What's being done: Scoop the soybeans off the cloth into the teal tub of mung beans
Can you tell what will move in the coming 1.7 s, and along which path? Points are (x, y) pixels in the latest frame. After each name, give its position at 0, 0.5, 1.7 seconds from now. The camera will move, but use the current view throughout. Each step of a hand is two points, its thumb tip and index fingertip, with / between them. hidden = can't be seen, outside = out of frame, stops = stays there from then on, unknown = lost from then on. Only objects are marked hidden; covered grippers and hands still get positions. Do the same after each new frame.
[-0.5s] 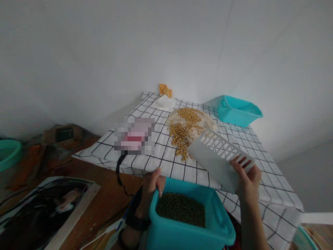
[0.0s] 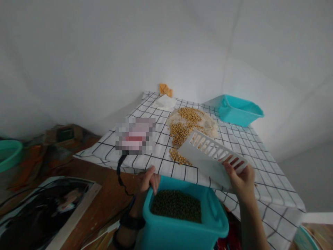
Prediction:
white slotted plastic scraper: (212, 158) (227, 170) (207, 160)
small batch of soybeans: (180, 158) (177, 164) (177, 167)
left hand: (151, 169)/(152, 191) (145, 175)/(148, 188) (146, 176)/(149, 188)
right hand: (224, 163)/(226, 168) (239, 176)/(242, 180) (220, 165)/(221, 171)

